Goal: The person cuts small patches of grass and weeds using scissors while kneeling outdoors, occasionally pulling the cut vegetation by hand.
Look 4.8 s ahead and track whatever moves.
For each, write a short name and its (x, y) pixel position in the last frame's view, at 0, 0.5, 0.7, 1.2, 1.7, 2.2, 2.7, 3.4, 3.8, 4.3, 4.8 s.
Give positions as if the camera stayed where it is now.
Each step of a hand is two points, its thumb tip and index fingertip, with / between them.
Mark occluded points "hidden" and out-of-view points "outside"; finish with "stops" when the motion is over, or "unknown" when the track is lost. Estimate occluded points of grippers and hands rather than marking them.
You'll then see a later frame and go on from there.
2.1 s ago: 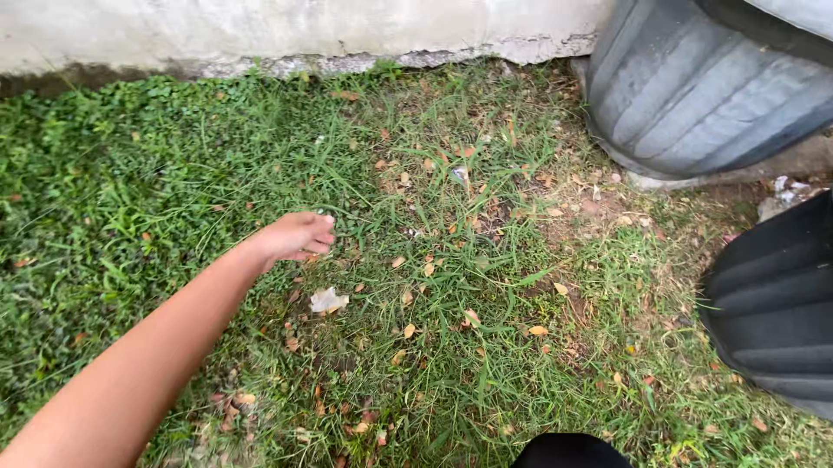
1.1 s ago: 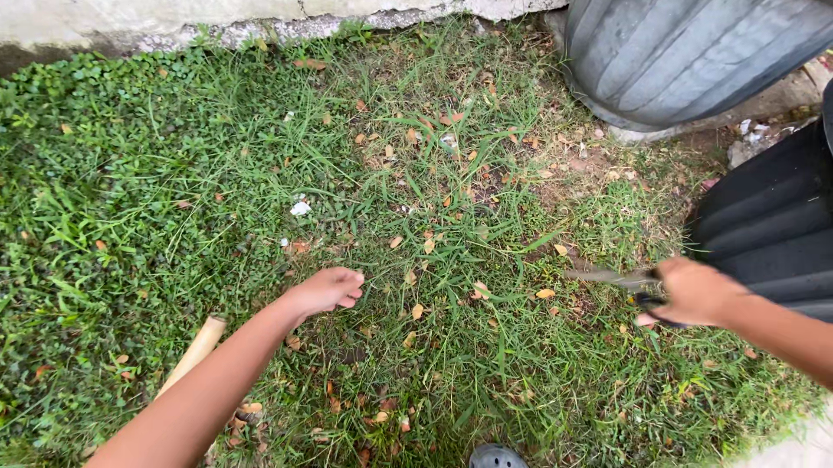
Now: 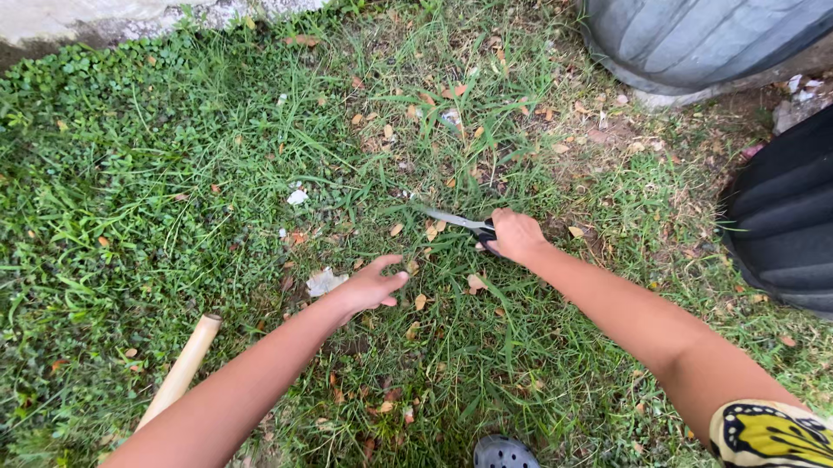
black-handled scissors: (471, 225) (543, 232) (530, 245) (511, 240) (471, 233) (463, 225) (471, 269) (463, 253) (434, 289) (386, 300) (356, 312)
left hand: (405, 275)/(397, 259) (421, 257)/(423, 248) (423, 270)/(428, 262) (390, 251)/(398, 245) (386, 241)/(394, 235) (402, 256)/(411, 252) (395, 362)/(379, 357) (310, 251)/(314, 265) (345, 357)/(342, 359) (315, 345)/(327, 348) (255, 314)/(269, 309)
right hand: (484, 243)/(501, 223) (546, 261)/(573, 230) (537, 270)/(563, 240) (516, 264)/(539, 232) (485, 248)/(498, 224) (469, 245)/(493, 224) (496, 277)/(496, 254) (478, 274)/(494, 244) (455, 305)/(461, 269) (410, 312)/(411, 280) (383, 317)/(382, 289)

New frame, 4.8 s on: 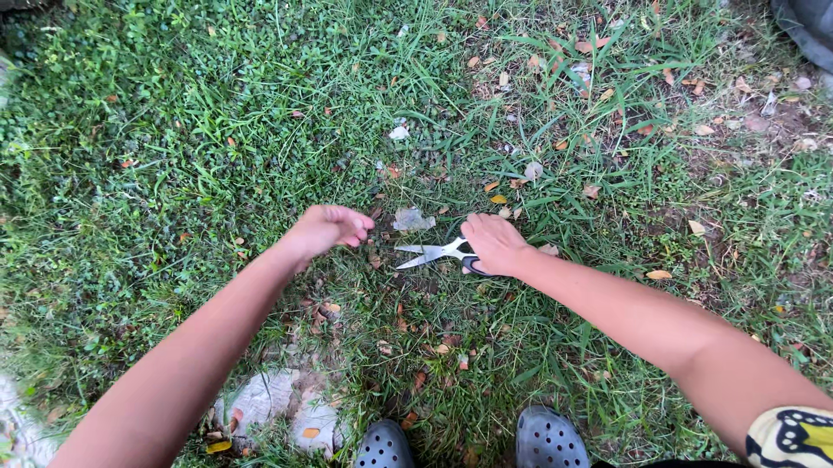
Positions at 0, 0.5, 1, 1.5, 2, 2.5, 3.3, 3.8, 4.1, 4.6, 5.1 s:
black-handled scissors: (444, 252) (471, 239) (380, 271) (395, 229) (403, 288) (464, 265) (405, 332) (377, 356) (388, 290) (663, 236) outside
left hand: (357, 229)/(369, 229) (359, 253)/(354, 255) (320, 271)/(325, 271) (337, 310)/(341, 301) (353, 319)/(358, 319) (347, 316)/(356, 315) (366, 428)/(369, 423) (325, 406)/(337, 398) (278, 387)/(279, 377) (416, 301)/(418, 294) (515, 288)/(512, 278)
right hand: (469, 265)/(474, 236) (483, 264)/(497, 229) (401, 289)/(408, 253) (414, 257)/(431, 228) (430, 279)/(426, 265) (483, 270)/(478, 239) (430, 336)/(420, 302) (400, 346)/(389, 329) (411, 309)/(411, 267) (665, 271)/(698, 232) outside

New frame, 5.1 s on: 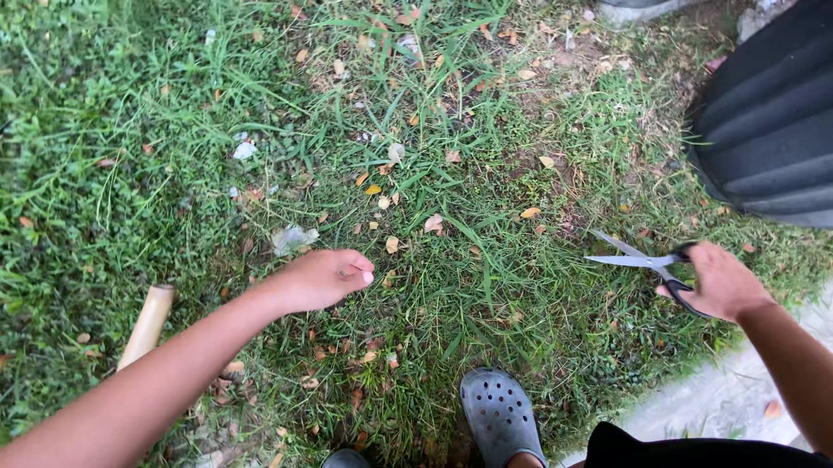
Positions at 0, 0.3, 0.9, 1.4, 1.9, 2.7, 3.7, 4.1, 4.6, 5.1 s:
black-handled scissors: (652, 263) (625, 290) (576, 251) (571, 240) (640, 295) (581, 260) (554, 255) (523, 251) (496, 242) (480, 230)
left hand: (370, 281)/(369, 271) (475, 300)/(471, 284) (534, 274)/(524, 261) (502, 271)/(494, 260) (510, 258)/(509, 251) (496, 269)/(482, 247) (458, 234)/(463, 236) (451, 228)/(456, 230) (460, 227)/(464, 230) (461, 221)/(464, 224)
right hand: (657, 293)/(676, 257) (632, 314)/(657, 286) (598, 271)/(611, 249) (587, 257)/(602, 240) (647, 319)/(679, 295) (602, 281)/(618, 267) (581, 279)/(594, 252) (551, 269)/(561, 245) (511, 255)/(522, 235) (484, 247)/(501, 225)

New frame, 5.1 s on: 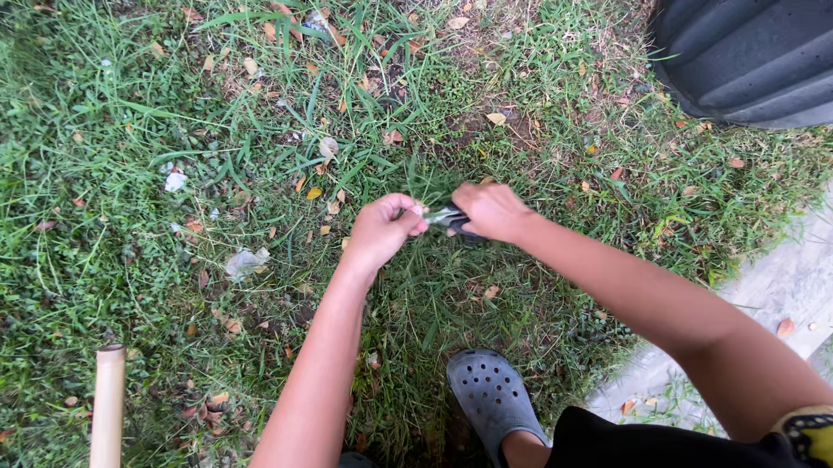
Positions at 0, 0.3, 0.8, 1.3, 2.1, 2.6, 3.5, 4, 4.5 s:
black-handled scissors: (445, 217) (520, 225) (477, 250) (469, 246) (473, 240) (451, 249) (442, 268) (431, 243) (636, 281)
left hand: (417, 216)/(422, 218) (451, 301)/(422, 325) (423, 282)/(421, 295) (406, 284)/(403, 287) (388, 276)/(389, 280) (382, 264)/(380, 275) (389, 298)/(380, 308) (300, 246)/(258, 245) (527, 324)/(493, 309)
right hand: (453, 234)/(467, 208) (543, 238)/(551, 203) (505, 260)/(508, 234) (488, 248)/(486, 230) (490, 256)/(494, 218) (479, 248)/(482, 234) (463, 271)/(465, 248) (447, 263)/(466, 235) (648, 305)/(676, 263)

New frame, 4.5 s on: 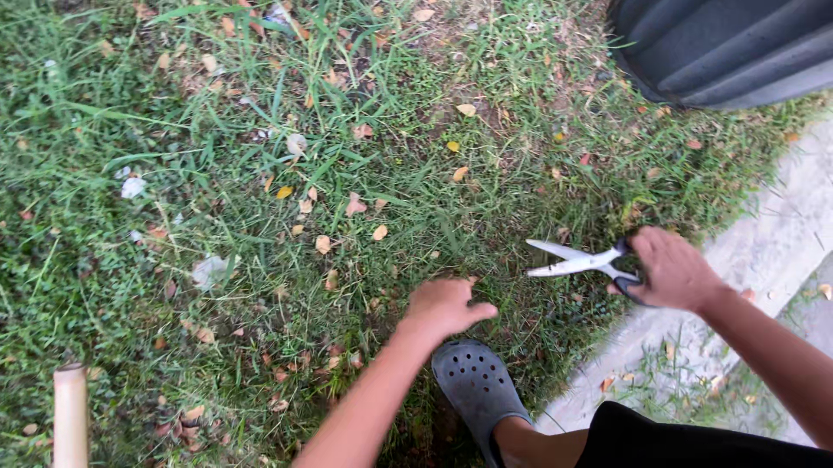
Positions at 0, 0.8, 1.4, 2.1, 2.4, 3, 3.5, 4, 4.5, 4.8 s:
black-handled scissors: (594, 263) (590, 266) (539, 296) (499, 283) (579, 260) (567, 302) (606, 287) (604, 224) (589, 210) (596, 194)
left hand: (492, 313)/(460, 301) (510, 318)/(480, 313) (473, 288)/(467, 286) (482, 252)/(477, 256) (480, 291)/(452, 292) (507, 297)/(502, 300) (490, 257)/(476, 263) stops
right hand: (606, 285)/(629, 242) (598, 292)/(620, 262) (557, 312)/(569, 284) (516, 294)/(525, 269) (593, 285)/(616, 253) (587, 312)/(598, 291) (613, 310)/(631, 289) (612, 250)/(647, 232) (592, 231)/(629, 216) (597, 220)/(628, 205)

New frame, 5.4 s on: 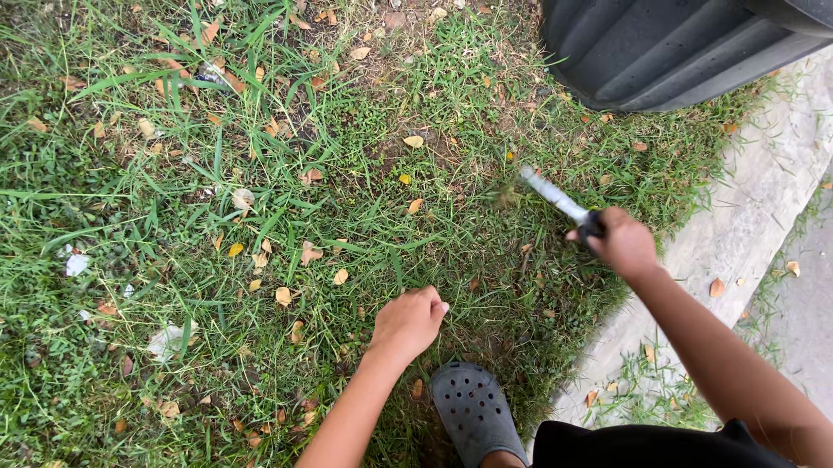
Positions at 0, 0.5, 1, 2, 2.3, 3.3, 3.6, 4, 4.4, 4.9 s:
black-handled scissors: (573, 211) (580, 160) (574, 136) (492, 46) (522, 101) (443, 44) (494, 84) (431, 108) (410, 71) (372, 72)
left hand: (445, 305)/(433, 311) (438, 305)/(427, 311) (417, 272)/(408, 278) (397, 268)/(390, 272) (382, 273)/(377, 279) (362, 301)/(359, 306) (340, 302)/(335, 308) (337, 301)/(333, 305) (285, 310)/(285, 314) (264, 311)/(266, 315)
right hand: (572, 239)/(603, 228) (566, 184)/(621, 162) (556, 162)/(609, 144) (492, 89)/(531, 73) (516, 132)/(562, 95) (447, 83)/(489, 63) (494, 119)/(534, 81) (439, 139)/(468, 113) (413, 102)/(445, 44) (376, 87)/(400, 60)

